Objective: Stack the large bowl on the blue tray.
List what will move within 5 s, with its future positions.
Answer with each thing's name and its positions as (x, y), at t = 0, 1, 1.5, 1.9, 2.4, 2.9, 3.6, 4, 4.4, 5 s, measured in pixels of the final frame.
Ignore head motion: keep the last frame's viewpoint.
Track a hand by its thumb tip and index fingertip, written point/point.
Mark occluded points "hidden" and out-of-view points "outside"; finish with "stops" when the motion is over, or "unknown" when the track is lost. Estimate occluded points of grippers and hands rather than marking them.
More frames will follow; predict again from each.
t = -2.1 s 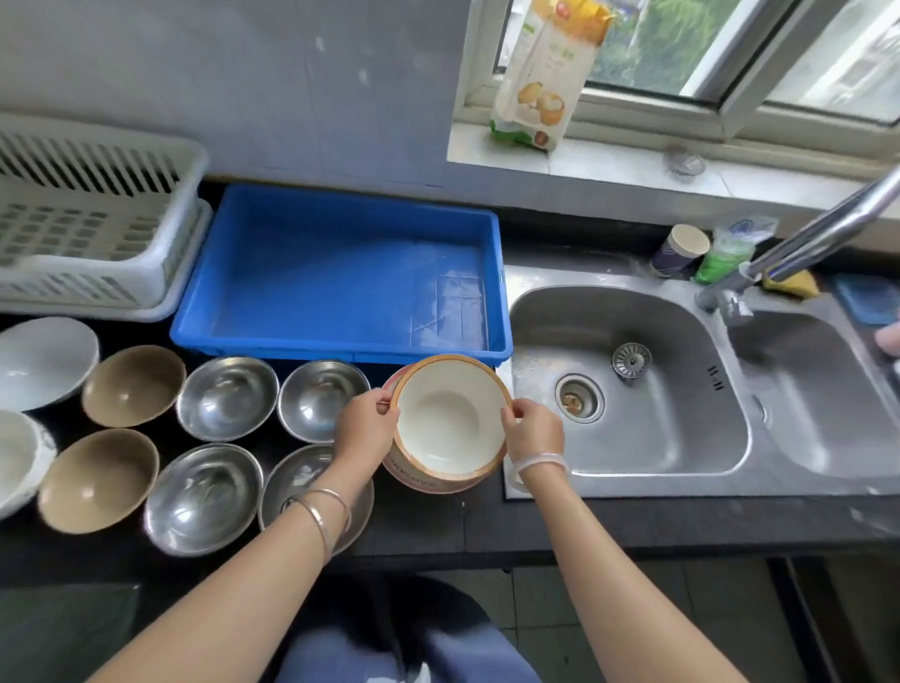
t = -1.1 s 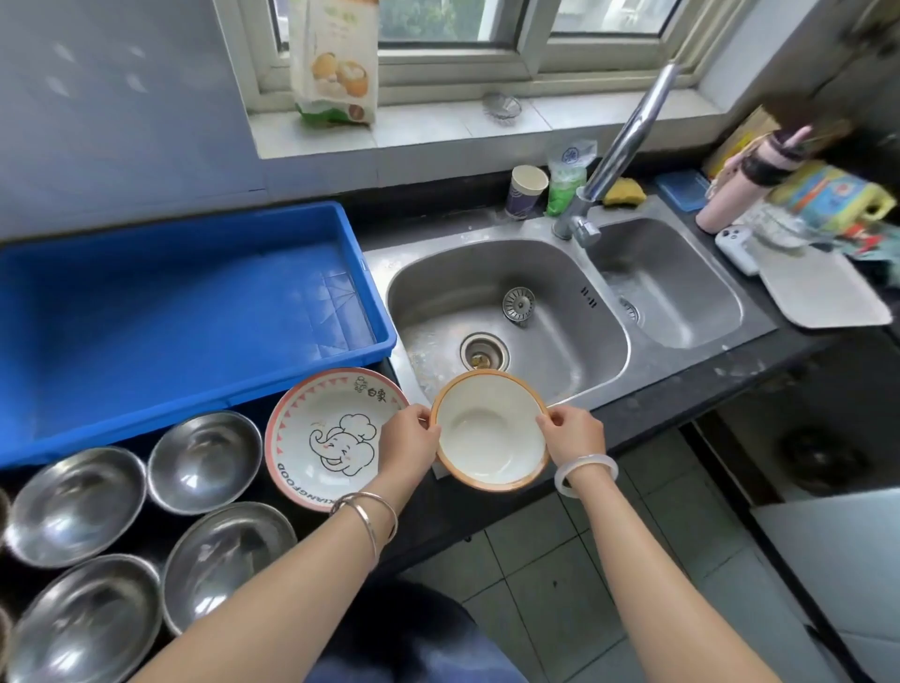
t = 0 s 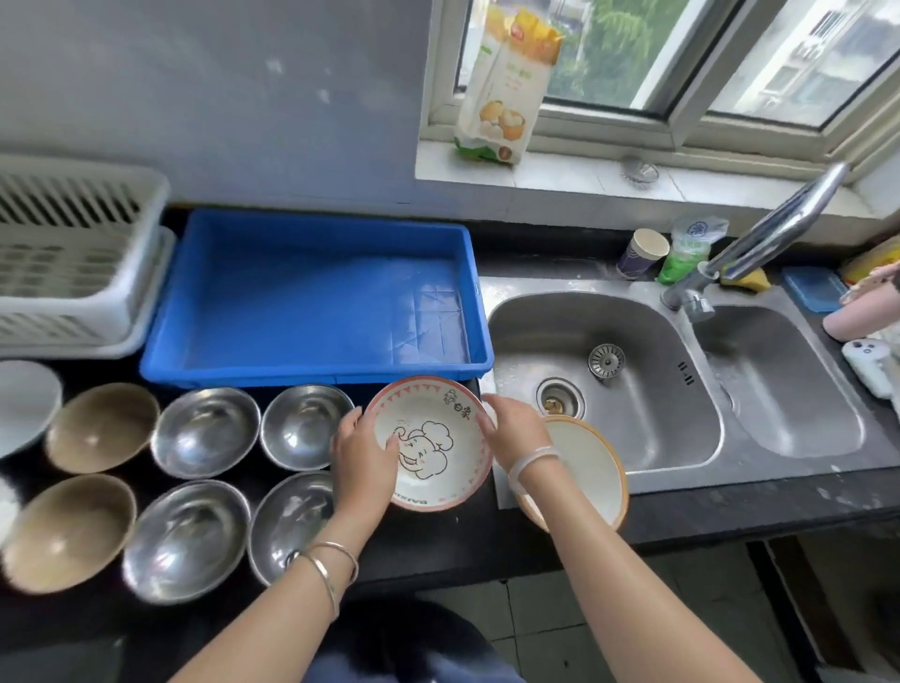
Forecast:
orange-rimmed ceramic bowl: (579, 472) (579, 472) (579, 472) (579, 472) (579, 472) (579, 472) (579, 472) (579, 472) (562, 478) (535, 435)
large elephant-print bowl: (426, 444) (388, 361) (272, 296) (258, 304) (264, 306) (252, 271) (246, 266) stops
left hand: (391, 435)/(377, 407) (326, 350)/(322, 349) (232, 296)/(230, 286) (217, 307)/(220, 291) (217, 333)/(222, 321) (213, 300)/(218, 294) (227, 311)/(226, 299) (386, 362)/(394, 349) (528, 455)/(526, 433) (484, 414)/(491, 403)
right hand: (479, 408)/(480, 402) (446, 331)/(436, 330) (362, 290)/(353, 287) (342, 307)/(334, 303) (327, 320)/(332, 307) (295, 296)/(307, 282) (308, 287)/(308, 278) (446, 350)/(436, 348) (614, 467)/(611, 443) (595, 436)/(590, 415)

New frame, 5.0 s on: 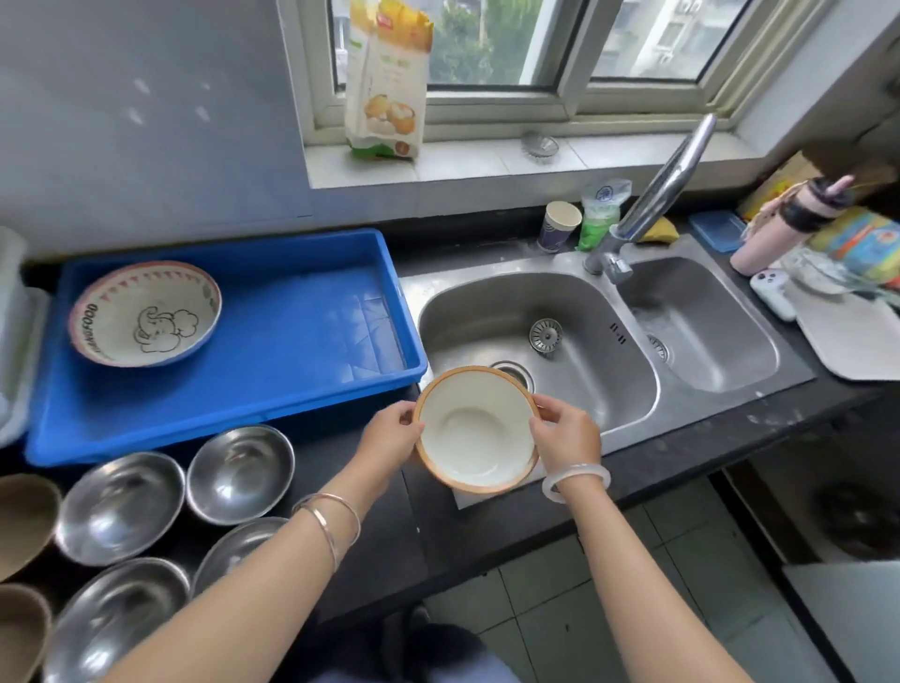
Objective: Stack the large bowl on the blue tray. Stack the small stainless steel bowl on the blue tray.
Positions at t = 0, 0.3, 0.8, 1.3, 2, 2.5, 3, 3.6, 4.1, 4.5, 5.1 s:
orange-rimmed ceramic bowl: (477, 430) (354, 374) (154, 294) (139, 295) stops
small stainless steel bowl: (240, 475) (240, 475) (240, 475) (240, 475) (240, 475) (240, 475) (247, 468) (285, 470) (271, 488) (276, 490) (261, 423)
small stainless steel bowl: (236, 552) (236, 552) (236, 552) (236, 552) (236, 552) (236, 552) (263, 584) (263, 528) (283, 540) (248, 536) (245, 373)
left hand: (421, 420)/(428, 407) (295, 378)/(288, 378) (97, 323)/(97, 297) (80, 317)/(74, 287) (81, 336)/(67, 324) (188, 500)/(187, 499) (213, 549)/(228, 533) (221, 508)/(220, 493) (221, 502)/(223, 486) (223, 499)/(226, 485) (205, 424)/(208, 414)
right hand: (533, 418)/(527, 398) (418, 359)/(408, 343) (224, 279)/(214, 265) (202, 277)/(190, 265) (199, 281)/(201, 277) (280, 415)/(276, 424) (301, 453)/(294, 467) (332, 441)/(331, 454) (313, 460)/(316, 457) (315, 459)/(326, 460) (297, 382)/(320, 408)

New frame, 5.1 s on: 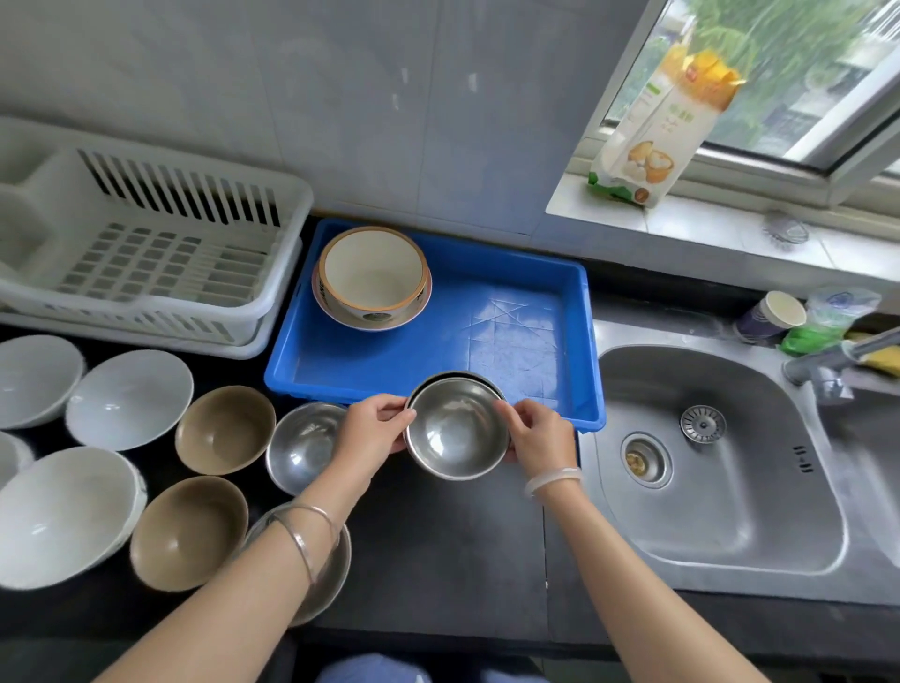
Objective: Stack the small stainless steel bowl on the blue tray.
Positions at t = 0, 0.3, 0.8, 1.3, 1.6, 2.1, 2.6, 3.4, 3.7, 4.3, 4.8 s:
small stainless steel bowl: (457, 428) (480, 358) (482, 331) (482, 313) (478, 293) (470, 284) stops
small stainless steel bowl: (454, 375) (473, 317) (472, 301) (474, 284) (471, 266) (465, 257) (476, 316) stops
small stainless steel bowl: (305, 446) (305, 446) (305, 446) (305, 446) (305, 446) (305, 446) (305, 446) (317, 450) (319, 453) (339, 512) (347, 515)
small stainless steel bowl: (321, 570) (321, 570) (321, 570) (321, 570) (321, 570) (321, 570) (321, 570) (301, 558) (299, 560) (361, 559) (368, 560)
left hand: (410, 409)/(412, 400) (437, 344)/(434, 342) (446, 332)/(444, 325) (452, 323)/(450, 324) (452, 306)/(453, 309) (443, 296)/(446, 301) (447, 324)/(440, 322) (254, 569)/(252, 537) (245, 590)/(238, 572) (283, 539)/(292, 528) (294, 529)/(294, 522)
right hand: (496, 401)/(506, 432) (519, 356)/(508, 353) (514, 338)/(514, 326) (513, 325)/(513, 316) (508, 307)/(507, 299) (501, 298)/(497, 293) (508, 311)/(496, 316) (356, 444)/(359, 433) (369, 445)/(359, 444) (390, 482)/(377, 484) (387, 488)/(386, 474)

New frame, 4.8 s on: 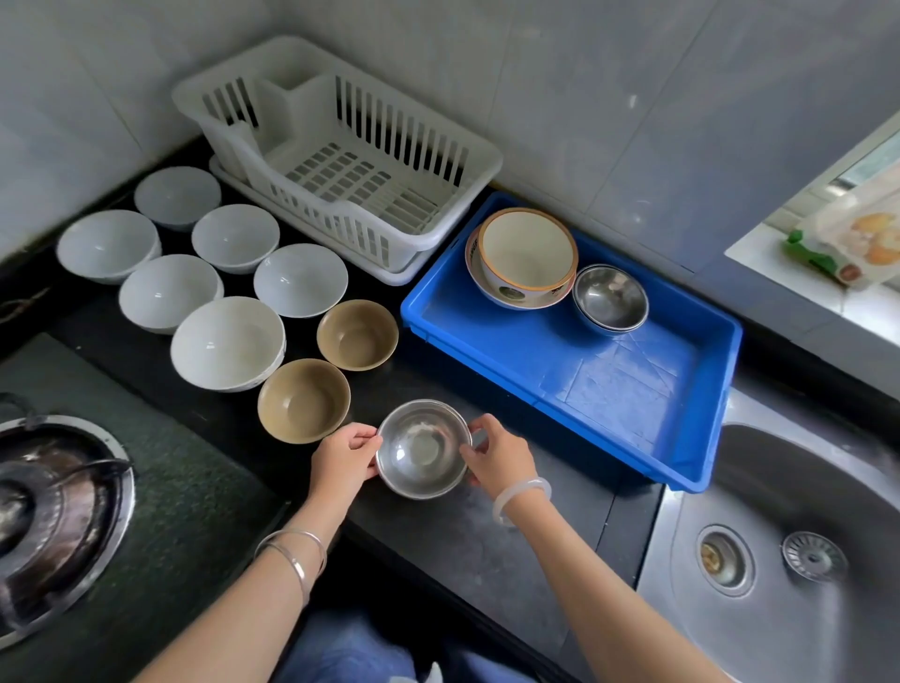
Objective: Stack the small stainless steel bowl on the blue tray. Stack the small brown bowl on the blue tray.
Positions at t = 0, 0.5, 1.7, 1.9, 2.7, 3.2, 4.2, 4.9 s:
small stainless steel bowl: (423, 448) (453, 409) (624, 284) (621, 289) stops
small stainless steel bowl: (423, 496) (450, 456) (613, 315) (611, 318) hidden hidden hidden hidden
small brown bowl: (357, 335) (357, 335) (357, 335) (357, 335) (357, 335) (357, 335) (324, 373) (309, 399)
small brown bowl: (304, 400) (304, 400) (304, 400) (304, 400) (304, 400) (304, 400) (312, 424) (333, 441)
left hand: (377, 438)/(379, 432) (410, 394)/(413, 387) (591, 271)/(593, 260) (603, 277)/(598, 279) (579, 295)/(584, 284) (372, 368)/(376, 352) (274, 425)/(273, 409) (272, 411)/(276, 402)
right hand: (464, 443)/(467, 431) (493, 408)/(488, 395) (657, 299)/(648, 294) (649, 303)/(640, 300) (659, 312)/(647, 314) (451, 363)/(437, 371) (374, 368)/(369, 354) (354, 388)/(355, 373)

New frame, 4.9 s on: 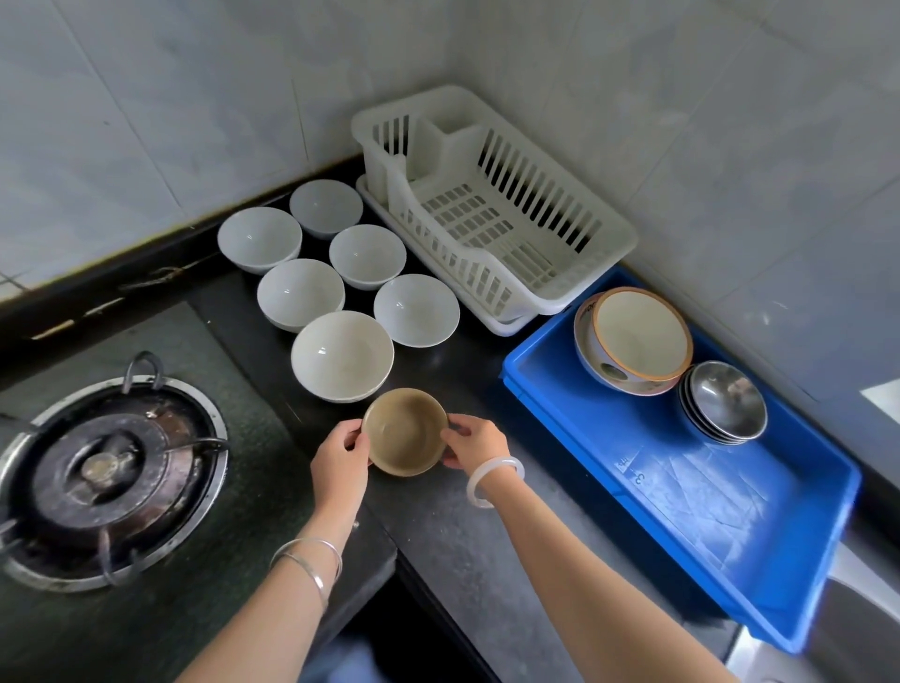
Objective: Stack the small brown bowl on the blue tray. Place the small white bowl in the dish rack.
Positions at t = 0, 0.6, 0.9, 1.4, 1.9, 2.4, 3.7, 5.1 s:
small brown bowl: (405, 431) (581, 398) (714, 447) (770, 509) (777, 482) (794, 460) stops
small white bowl: (416, 310) (416, 310) (416, 310) (416, 310) (416, 310) (416, 310) (416, 310) (351, 334)
white bowl with patterned exterior: (342, 356) (342, 356) (342, 356) (342, 356) (342, 356) (342, 356) (342, 356) (346, 388)
left hand: (365, 432)/(368, 422) (537, 380)/(542, 379) (672, 421)/(669, 420) (730, 492)/(727, 487) (742, 480)/(732, 467) (760, 472)/(758, 451) (496, 398)/(503, 380) (287, 365)/(302, 354)
right hand: (444, 429)/(444, 413) (618, 417)/(608, 404) (742, 478)/(737, 467) (788, 546)/(780, 536) (767, 524)/(767, 513) (778, 498)/(782, 491) (557, 415)/(542, 418) (407, 343)/(399, 349)

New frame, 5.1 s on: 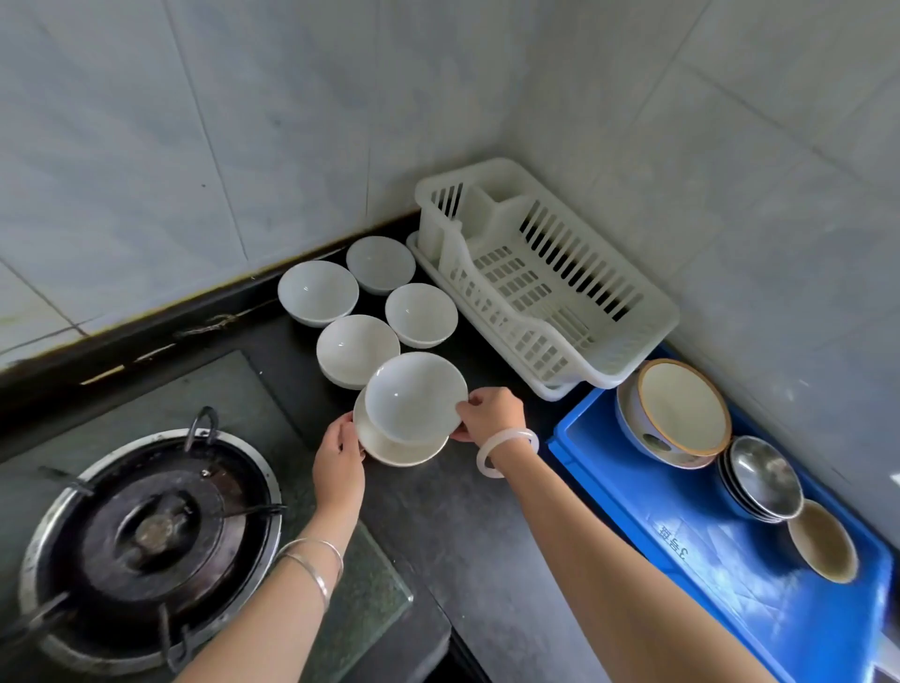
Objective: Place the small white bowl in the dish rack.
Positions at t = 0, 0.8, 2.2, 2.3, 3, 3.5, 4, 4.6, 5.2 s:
small white bowl: (416, 399) (402, 416) (535, 242) (528, 245) stops
white bowl with patterned exterior: (391, 445) (403, 461) (537, 269) (531, 272) (521, 272) stops
left hand: (350, 426)/(363, 414) (359, 425)/(361, 413) (503, 241)/(505, 237) (498, 245)/(501, 240) (494, 248)/(497, 238) (498, 252)/(497, 245) (511, 233)/(509, 229) (347, 367)/(342, 340) (329, 374)/(320, 347)
right hand: (469, 410)/(467, 418) (443, 421)/(447, 417) (569, 257)/(563, 248) (561, 260)/(556, 253) (551, 263)/(550, 255) (551, 258)/(557, 249) (557, 242)/(540, 246) (449, 334)/(457, 331) (459, 331)/(448, 322)

